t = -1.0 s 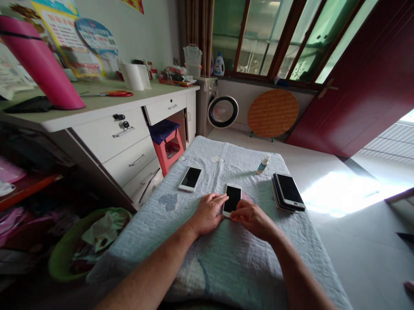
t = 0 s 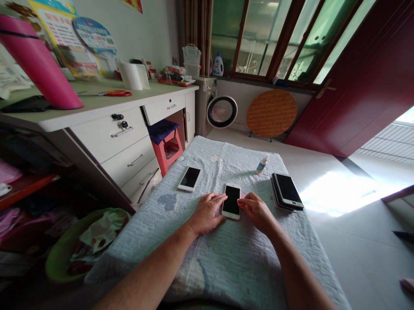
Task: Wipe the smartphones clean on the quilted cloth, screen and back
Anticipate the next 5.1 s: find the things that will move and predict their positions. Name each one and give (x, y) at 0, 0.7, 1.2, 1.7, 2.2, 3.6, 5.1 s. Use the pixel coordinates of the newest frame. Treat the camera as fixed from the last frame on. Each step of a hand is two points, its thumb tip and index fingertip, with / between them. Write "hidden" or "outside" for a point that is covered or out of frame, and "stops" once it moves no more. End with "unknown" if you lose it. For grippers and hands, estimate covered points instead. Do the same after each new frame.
small orange wiping cloth: (239, 202) (238, 197) (234, 184) (229, 184) (237, 187) (231, 189) (234, 185)
right hand: (244, 206)/(236, 206) (241, 199)/(234, 197) (238, 186)/(232, 187) (233, 186)/(226, 186) (239, 189)/(234, 189) (234, 191)/(230, 193) (237, 186)/(233, 189)

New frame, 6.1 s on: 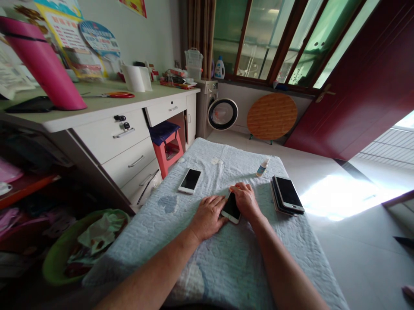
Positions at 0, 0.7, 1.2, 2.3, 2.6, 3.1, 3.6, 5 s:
left hand: (228, 219)/(230, 202) (231, 219)/(232, 208) (233, 219)/(231, 210) (231, 220)/(229, 212) (233, 219)/(228, 212) (230, 220)/(227, 209) (228, 219)/(228, 209) (220, 213)/(227, 200)
right hand: (235, 192)/(228, 190) (240, 193)/(235, 194) (237, 189)/(233, 193) (236, 191)/(230, 190) (241, 192)/(236, 195) (237, 197)/(233, 200) (236, 189)/(232, 191) (222, 218)/(218, 223)

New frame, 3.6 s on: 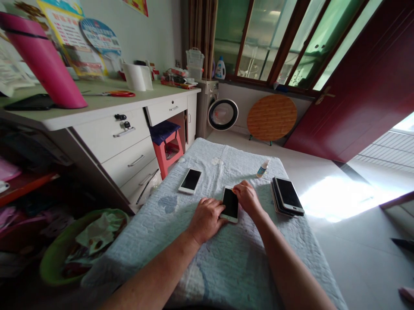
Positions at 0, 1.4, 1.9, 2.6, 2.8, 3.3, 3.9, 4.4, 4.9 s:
small orange wiping cloth: (234, 189) hidden (231, 213) (230, 192) (226, 201) (237, 219) hidden hidden (237, 207)
left hand: (229, 220)/(228, 210) (220, 213)/(227, 200) (226, 219)/(228, 206) (228, 219)/(228, 204) (229, 219)/(228, 201) (223, 217)/(229, 206) (218, 210)/(228, 204) (219, 217)/(228, 207) (227, 220)/(228, 206)
right hand: (236, 189)/(232, 192) (222, 219)/(219, 224) (233, 213)/(232, 218) (231, 192)/(228, 195) (228, 202)/(225, 207) (240, 221)/(237, 226) (228, 218)/(227, 223) (229, 218)/(228, 223) (238, 207)/(237, 209)

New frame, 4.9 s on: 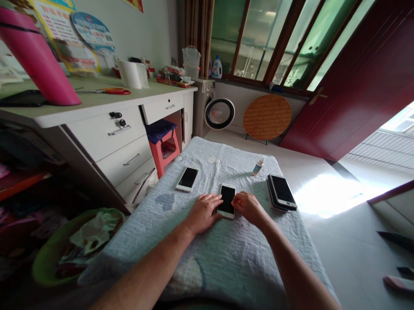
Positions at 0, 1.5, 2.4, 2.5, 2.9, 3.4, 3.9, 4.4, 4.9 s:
small orange wiping cloth: (234, 203) hidden (235, 202) (236, 203) (238, 206) (232, 202) (237, 194) (245, 192) (241, 193)
left hand: (224, 216)/(225, 203) (225, 215)/(223, 198) (223, 217)/(223, 199) (223, 217)/(223, 199) (225, 220)/(224, 200) (229, 214)/(224, 203) (224, 213)/(228, 205) (224, 213)/(228, 210) (222, 212)/(226, 194)
right hand: (234, 203)/(233, 205) (224, 213)/(221, 219) (237, 202)/(234, 204) (237, 202)/(234, 204) (237, 200)/(236, 201) (231, 200)/(230, 201) (237, 193)/(236, 194) (244, 190)/(243, 190) (242, 192)/(240, 193)

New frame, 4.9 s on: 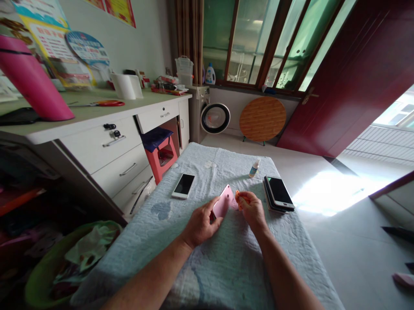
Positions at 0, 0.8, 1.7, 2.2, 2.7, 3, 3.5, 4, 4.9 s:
small orange wiping cloth: (237, 196) (226, 202) (227, 201) (218, 213) (229, 197) (230, 194) (225, 210) (231, 194) (220, 189)
left hand: (219, 218)/(221, 198) (221, 222)/(223, 198) (224, 225)/(223, 207) (223, 220)/(222, 210) (223, 225)/(222, 209) stops
right hand: (238, 196)/(237, 197) (226, 202)/(224, 203) (228, 203)/(223, 204) (220, 215)/(217, 221) (228, 203)/(227, 199) (231, 199)/(228, 198) (227, 211)/(226, 218) (232, 195)/(230, 199) (220, 193)/(218, 195)

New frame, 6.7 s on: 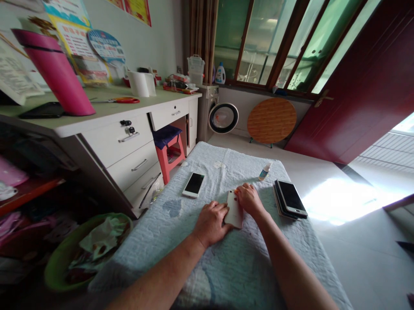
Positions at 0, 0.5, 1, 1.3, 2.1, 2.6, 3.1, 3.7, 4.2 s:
small orange wiping cloth: (236, 193) (243, 199) (242, 221) (241, 228) (239, 217) (237, 210) (240, 195) (239, 222) (240, 195)
right hand: (237, 190)/(237, 195) (245, 197)/(244, 202) (245, 219)/(243, 226) (244, 225)/(243, 232) (236, 194)/(234, 199) (239, 212)/(235, 217) (243, 197)/(240, 199) (242, 226)/(238, 232) (242, 195)/(240, 201)

